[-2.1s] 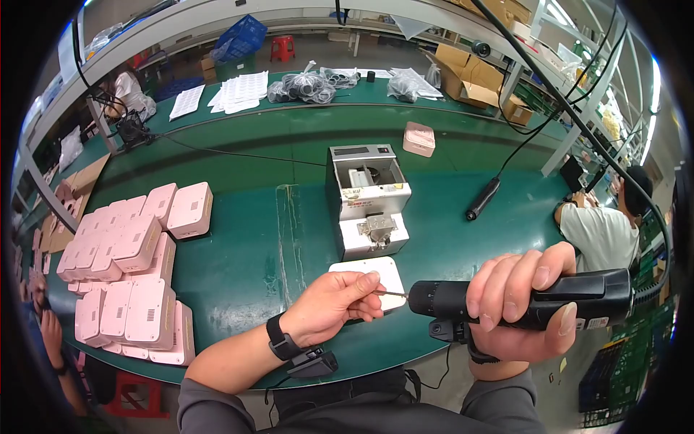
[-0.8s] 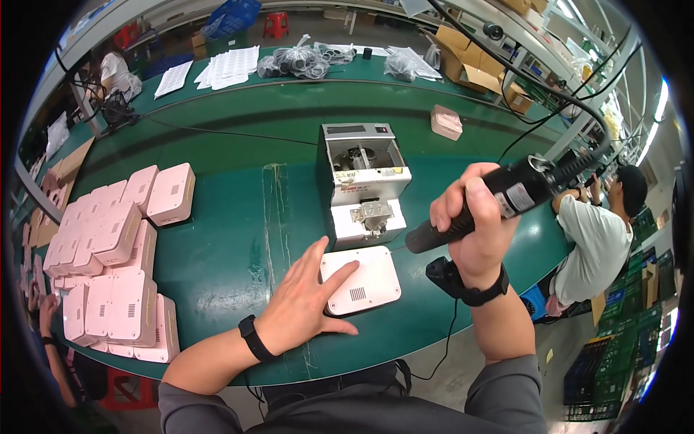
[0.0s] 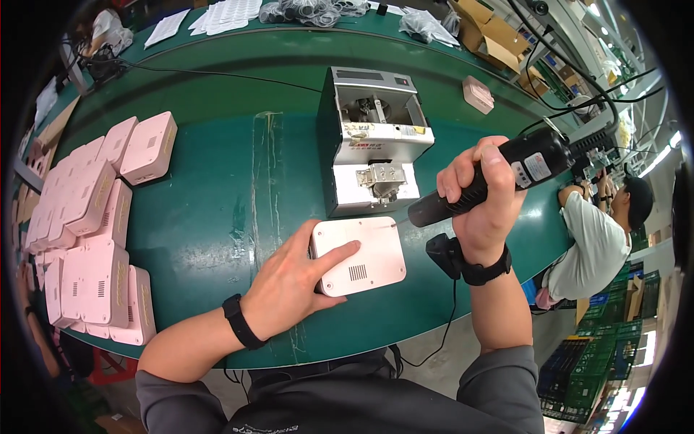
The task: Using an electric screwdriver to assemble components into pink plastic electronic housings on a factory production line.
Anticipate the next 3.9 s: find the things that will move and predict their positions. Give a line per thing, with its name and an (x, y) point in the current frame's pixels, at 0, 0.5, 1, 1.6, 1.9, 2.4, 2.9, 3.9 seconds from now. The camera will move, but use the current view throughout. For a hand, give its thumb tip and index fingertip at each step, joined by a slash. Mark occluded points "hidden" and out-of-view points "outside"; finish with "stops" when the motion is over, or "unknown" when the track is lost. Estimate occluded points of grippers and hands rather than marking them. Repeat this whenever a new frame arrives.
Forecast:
black electric screwdriver: (493, 177) (489, 132) (466, 162) (478, 177) (486, 136) (466, 170) (452, 180) (516, 240)
pink plastic housing: (359, 255) (358, 261) (354, 262) (359, 262) (384, 254) (381, 255) (384, 254) (353, 255)
left hand: (336, 296)/(357, 245) (335, 303)/(356, 251) (337, 301)/(355, 253) (337, 305)/(357, 254) (361, 294)/(383, 244) (360, 294)/(379, 246) (360, 292)/(381, 243) (332, 297)/(349, 247)
right hand: (490, 148)/(477, 154) (490, 90)/(471, 98) (460, 127)/(444, 133) (481, 133)/(460, 134) (494, 94)/(475, 97) (469, 129)/(444, 129) (450, 147)/(434, 148) (537, 213)/(512, 206)

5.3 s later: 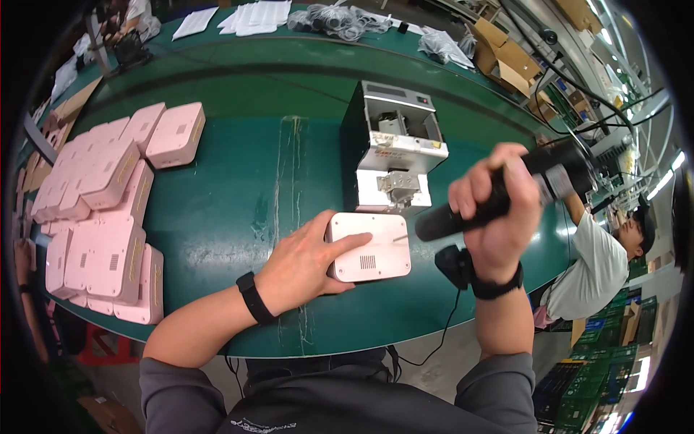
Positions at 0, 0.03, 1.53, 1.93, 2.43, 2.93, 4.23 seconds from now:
black electric screwdriver: (504, 192) (510, 207) (487, 239) (419, 279) (429, 280) (607, 400) (546, 411)
pink plastic housing: (369, 246) (372, 246) (367, 250) (365, 249) (362, 244) (326, 212) (443, 90)
pink plastic housing: (114, 257) (114, 257) (114, 257) (114, 257) (114, 257) (114, 257) (191, 260)
left hand: (348, 285)/(370, 237) (348, 285)/(370, 236) (345, 287)/(365, 241) (343, 285)/(363, 240) (341, 286)/(361, 240) (261, 211)/(301, 230) (194, 329)/(198, 298)
right hand: (518, 161)/(499, 159) (522, 177)/(501, 174) (519, 212)/(489, 200) (420, 286)/(421, 233) (451, 302)/(442, 238) (582, 426)/(558, 423) outside/(533, 386)

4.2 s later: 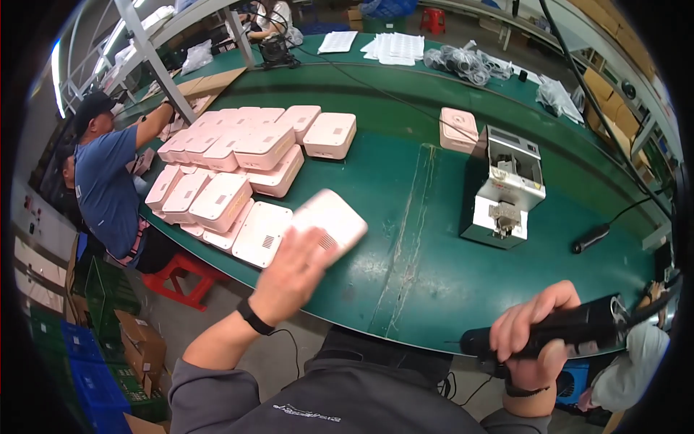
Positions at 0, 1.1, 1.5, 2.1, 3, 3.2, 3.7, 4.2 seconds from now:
black electric screwdriver: (544, 331) (552, 204) (544, 209) (550, 182) (526, 192) (536, 187) (541, 189) (463, 172)
pink plastic housing: (327, 226) (454, 246) (454, 245) (452, 250) (451, 247) (450, 247) (451, 250) (420, 245)
left hand: (315, 269)/(333, 245) (427, 279)/(455, 238) (428, 278)/(456, 237) (428, 284)/(454, 241) unknown
right hand: (557, 359)/(538, 316) (551, 182)/(545, 183) (541, 193)/(536, 195) (553, 160)/(546, 161) (521, 173)/(514, 177) (537, 165)/(529, 168) (541, 164)/(534, 167) (451, 157)/(452, 156)

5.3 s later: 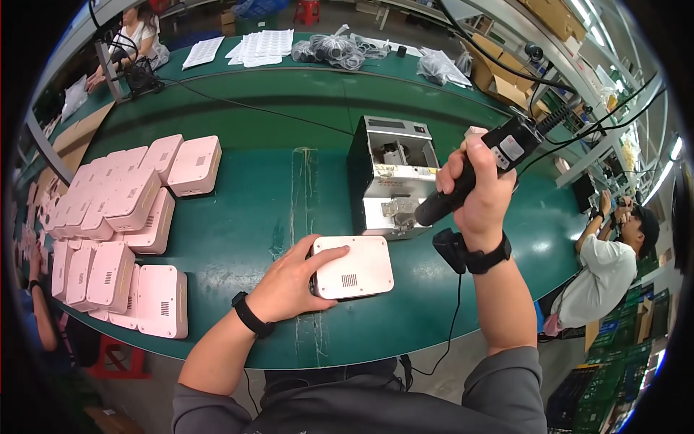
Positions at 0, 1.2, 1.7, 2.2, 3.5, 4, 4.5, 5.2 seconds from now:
black electric screwdriver: (479, 171) (494, 186) (458, 263) (430, 276) (393, 293) (367, 304) (392, 295) (537, 282)
pink plastic housing: (352, 266) (352, 263) (349, 264) (347, 265) (345, 269) (347, 269) (347, 275) (320, 284)
right hand: (475, 140)/(467, 144) (502, 155)/(490, 155) (477, 248)/(455, 233) (420, 277)/(417, 254) (388, 309)/(384, 257) (335, 316)/(351, 272) (355, 306)/(361, 271) (549, 277)/(533, 253)

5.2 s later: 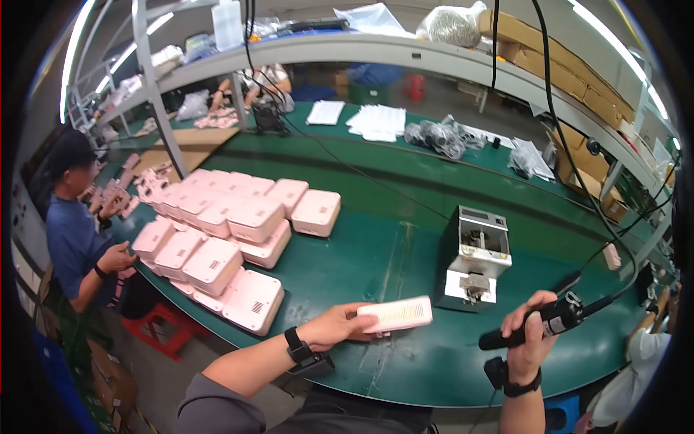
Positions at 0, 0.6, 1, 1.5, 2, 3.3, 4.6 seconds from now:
black electric screwdriver: (534, 323) (540, 353) (519, 352) (517, 310) (539, 302) (524, 211) (477, 330)
pink plastic housing: (395, 315) (423, 204) stops
pink plastic housing: (253, 301) (253, 301) (262, 308) (392, 324) (394, 315) (439, 322) (397, 314)
left hand: (376, 313)/(384, 309) (403, 278)/(393, 259) (272, 343)/(261, 312) (368, 344)/(400, 323) (373, 328)/(402, 289) (420, 327)/(443, 292) (334, 349)/(324, 311)
right hand: (539, 317)/(535, 305) (535, 337)/(536, 333) (528, 328)/(525, 330) (530, 288)/(524, 301) (548, 291)/(541, 299) (532, 221)/(528, 225) (470, 344)/(496, 326)

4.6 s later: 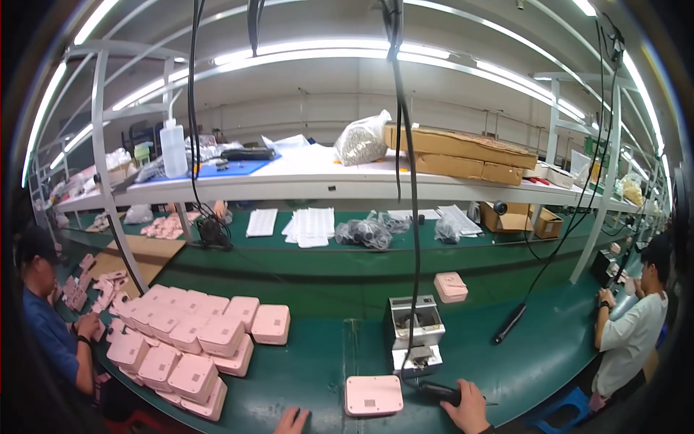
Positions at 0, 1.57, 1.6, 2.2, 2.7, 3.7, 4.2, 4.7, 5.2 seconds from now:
clear bag of screws: (362, 141) (362, 141) (362, 141) (362, 141) (335, 139) (179, 300) (486, 405) (518, 347) (491, 351)
left hand: outside/(306, 411) outside/(153, 425) outside/(143, 420) outside outside (191, 322)/(238, 301) (469, 406)/(487, 367) (485, 330)/(502, 329) (453, 345)/(479, 342)
right hand: (442, 404)/(460, 384) (244, 153)/(256, 154) (261, 138)/(272, 141) (369, 114)/(388, 115) (350, 107)/(356, 110) (174, 201)/(168, 201) (521, 344)/(560, 340) (498, 295)/(517, 295) (444, 313)/(459, 315)

